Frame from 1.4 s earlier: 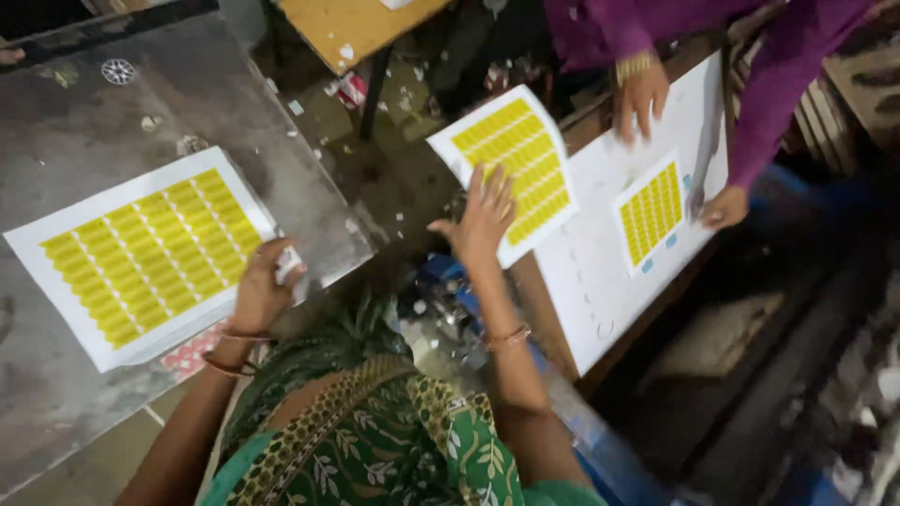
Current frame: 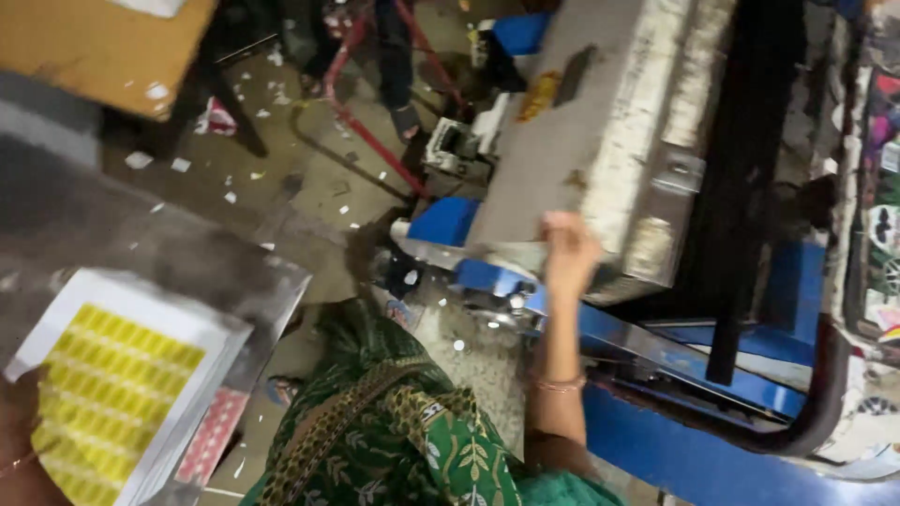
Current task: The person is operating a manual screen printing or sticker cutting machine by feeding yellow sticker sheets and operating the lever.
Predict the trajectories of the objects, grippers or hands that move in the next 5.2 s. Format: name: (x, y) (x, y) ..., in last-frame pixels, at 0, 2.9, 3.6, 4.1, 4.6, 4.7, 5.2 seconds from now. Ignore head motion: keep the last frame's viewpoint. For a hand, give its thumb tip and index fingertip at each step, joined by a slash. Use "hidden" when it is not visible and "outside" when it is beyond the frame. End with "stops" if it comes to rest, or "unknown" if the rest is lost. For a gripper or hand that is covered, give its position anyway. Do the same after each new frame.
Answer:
yellow sticker sheet: hidden (525, 78) (177, 257) (135, 372) (77, 408) stops
left hand: (64, 353)/(46, 348) (121, 236)/(79, 128) (121, 331)/(136, 335) outside outside outside (220, 292)/(202, 276)
right hand: (553, 214)/(542, 224) (491, 116)/(506, 105) (153, 362)/(99, 351) unknown

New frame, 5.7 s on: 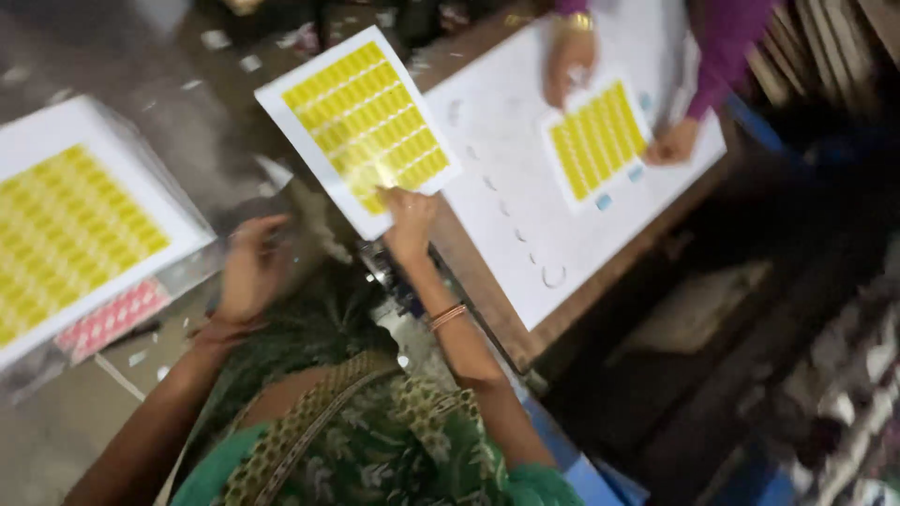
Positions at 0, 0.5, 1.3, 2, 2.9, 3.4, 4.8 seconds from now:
yellow sticker sheet: (363, 129) (149, 204) (173, 212) (55, 233) (55, 233) hidden hidden
yellow sticker sheet: (598, 138) (598, 138) (598, 138) (598, 138) (93, 197) (32, 236) (20, 240)
left hand: (285, 247)/(282, 219) (10, 222)/(5, 227) outside (216, 242)/(210, 216) (35, 215)/(32, 217) outside (233, 247)/(226, 219)
right hand: (378, 213)/(384, 184) (134, 282)/(101, 247) (172, 258)/(176, 208) (699, 268)/(691, 260) (99, 286)/(71, 249) (157, 275)/(131, 199) (446, 192)/(493, 171)

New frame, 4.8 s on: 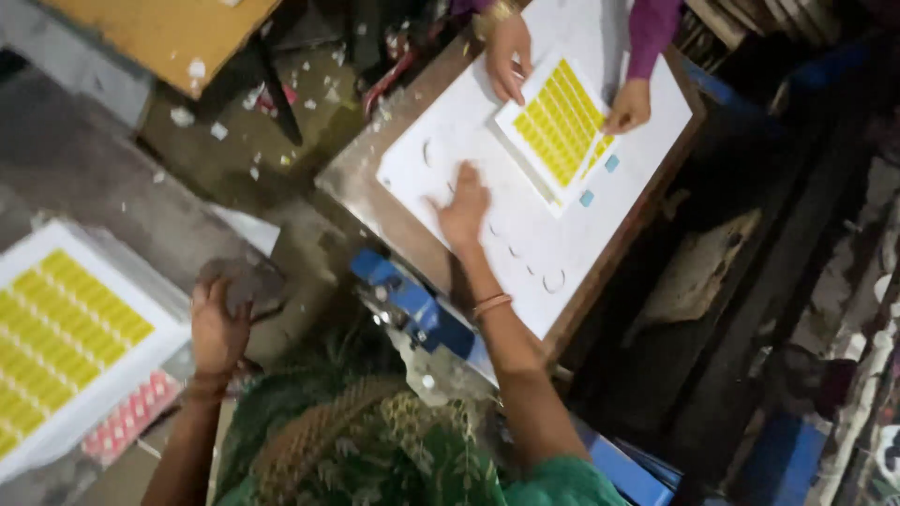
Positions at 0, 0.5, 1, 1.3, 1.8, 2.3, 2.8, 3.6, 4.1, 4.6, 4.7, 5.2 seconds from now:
yellow sticker sheet: (596, 152) (596, 152) (700, 145) (396, 224) outside outside (55, 342) (37, 335) stops
yellow sticker sheet: (558, 122) (558, 122) (558, 122) (558, 122) (558, 122) (558, 122) (558, 122) (558, 122) (558, 122) (558, 122) (621, 175) (243, 174)
left hand: (249, 298)/(235, 273) (137, 302)/(121, 283) (63, 312)/(44, 296) (216, 337)/(173, 283) (21, 419)/outside outside outside (124, 270)/(121, 343) (315, 384)/(348, 371) (340, 309)/(345, 293) (306, 311)/(308, 299) (251, 318)/(236, 287)
right hand: (434, 195)/(473, 165) (405, 229)/(412, 225) (636, 230)/(693, 226) (363, 272)/(363, 261) outside (115, 393)/(74, 328) (159, 349)/(160, 309) (89, 328)/(98, 310) (285, 377)/(282, 342) (642, 230)/(641, 214) (598, 190)/(612, 184) (295, 252)/(274, 233)

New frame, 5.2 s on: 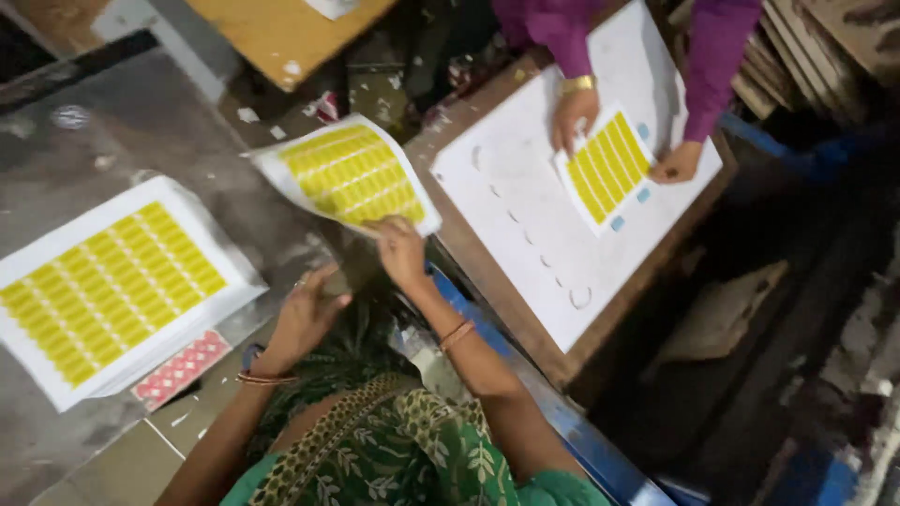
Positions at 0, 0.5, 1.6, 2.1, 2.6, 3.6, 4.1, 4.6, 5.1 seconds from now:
yellow sticker sheet: (349, 176) (124, 306) (108, 295) (108, 295) (108, 295) hidden hidden hidden hidden
yellow sticker sheet: (607, 169) hidden hidden (608, 186) (285, 192) (124, 289) (90, 283) stops
yellow sticker sheet: hidden hidden hidden (577, 90) (577, 90) hidden hidden (554, 177) (251, 196)
left hand: (342, 299)/(332, 270) (22, 327)/(19, 322) (284, 257)/(273, 229) (328, 287)/(329, 260) (281, 280)/(263, 254) (15, 271)/(15, 265) (238, 257)/(229, 233) (306, 281)/(307, 257) (218, 273)/(207, 253)
right hand: (376, 250)/(361, 231) (192, 328)/(173, 297) (549, 310)/(542, 311) (535, 221)/(573, 217) (283, 294)/(265, 273) (230, 305)/(225, 259) (544, 289)/(538, 292) (494, 220)/(534, 206) (207, 288)/(194, 266)

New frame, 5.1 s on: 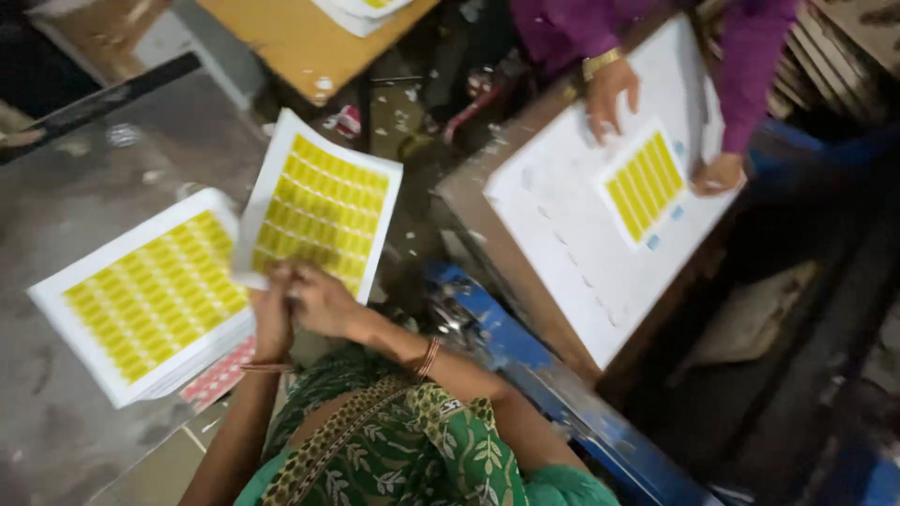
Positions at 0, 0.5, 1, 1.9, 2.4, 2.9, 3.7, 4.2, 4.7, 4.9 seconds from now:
yellow sticker sheet: (321, 211) (171, 310) (190, 297) (165, 300) (165, 300) hidden hidden hidden hidden hidden
yellow sticker sheet: (644, 186) hidden hidden (649, 195) (384, 193) (179, 302) (163, 299) stops
yellow sticker sheet: hidden hidden hidden (628, 79) (628, 79) (628, 79) (628, 79) (628, 79) (387, 194) (322, 212)
left hand: (288, 284)/(276, 265) (66, 308)/(39, 304) (99, 275)/(94, 269) (330, 277)/(326, 249) (349, 270)/(329, 244) (80, 310)/(52, 304) (214, 263)/(194, 246) (346, 275)/(339, 252) (352, 293)/(343, 264) (313, 279)/(295, 257)
right hand: (285, 298)/(272, 277) (253, 337)/(241, 278) (299, 311)/(296, 269) (578, 222)/(615, 218) (352, 268)/(342, 247) (240, 326)/(223, 290) (403, 302)/(402, 291) (711, 262)/(702, 257) (421, 259)/(415, 236) (308, 288)/(293, 272)

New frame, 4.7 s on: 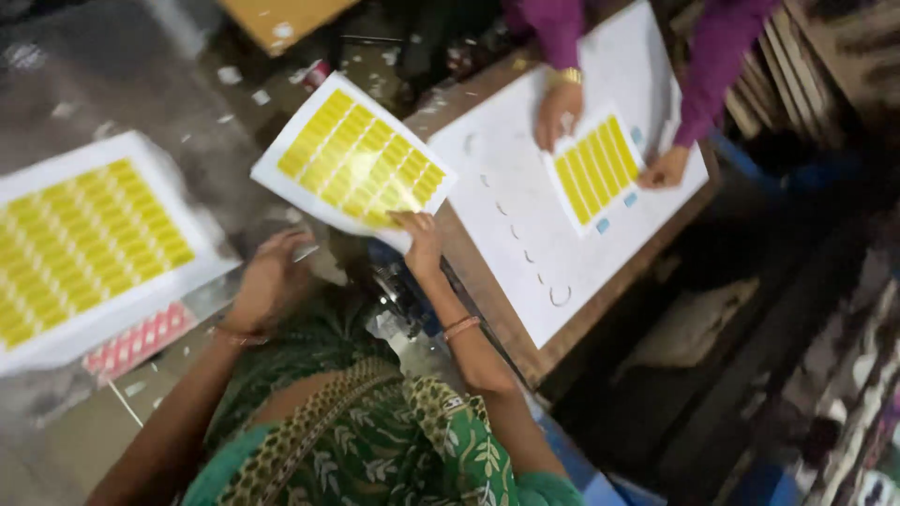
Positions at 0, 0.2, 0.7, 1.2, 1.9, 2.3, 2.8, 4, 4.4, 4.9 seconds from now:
yellow sticker sheet: (359, 162) (282, 174) (96, 255) (121, 250) (105, 243) (105, 243) (105, 243) hidden hidden hidden
yellow sticker sheet: (596, 169) (596, 169) (596, 169) (596, 169) (596, 169) (447, 141) (385, 193) (44, 266) (100, 239) (34, 228)
yellow sticker sheet: hidden hidden hidden hidden hidden (627, 230) (627, 230) (627, 230) (627, 230) (372, 143)
left hand: (310, 266)/(303, 234) (266, 247)/(249, 221) outside (0, 218)/outside (305, 237)/(301, 209) (315, 253)/(312, 229) (227, 253)/(203, 215) (15, 214)/(11, 201) (126, 216)/(116, 205) (317, 250)/(309, 223)
right hand: (389, 237)/(385, 212) (260, 258)/(243, 238) (175, 298)/(163, 231) (238, 282)/(235, 239) (720, 276)/(706, 275) (422, 234)/(455, 192) (366, 207)/(359, 151) (509, 294)/(521, 289) (669, 275)/(669, 270) (399, 230)/(390, 201)

